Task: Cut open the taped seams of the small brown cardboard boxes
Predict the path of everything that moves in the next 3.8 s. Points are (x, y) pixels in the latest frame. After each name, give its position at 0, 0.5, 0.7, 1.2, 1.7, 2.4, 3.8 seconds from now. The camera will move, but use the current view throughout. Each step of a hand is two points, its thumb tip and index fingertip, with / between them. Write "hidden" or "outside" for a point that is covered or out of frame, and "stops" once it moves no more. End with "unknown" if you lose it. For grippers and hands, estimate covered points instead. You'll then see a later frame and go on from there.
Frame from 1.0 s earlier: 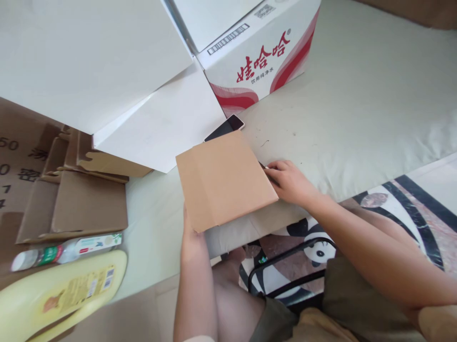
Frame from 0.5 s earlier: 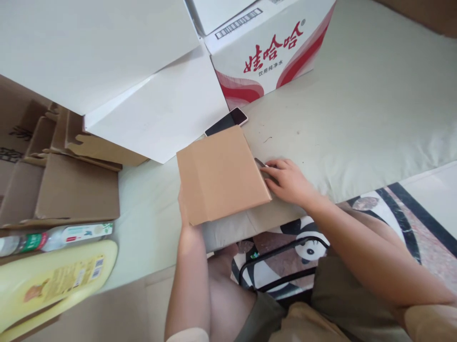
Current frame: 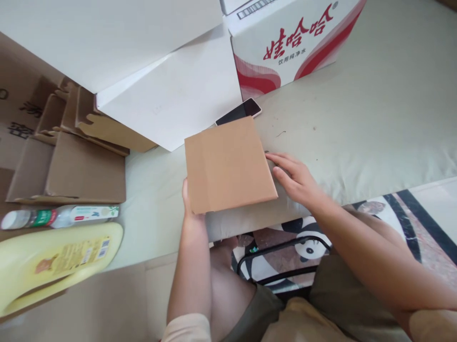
right hand: (272, 168)/(260, 156) (266, 172)/(258, 159) (265, 174)/(256, 166) (263, 178)/(253, 163) (273, 168)/(266, 165) (284, 167)/(278, 165) (279, 175)/(273, 175)

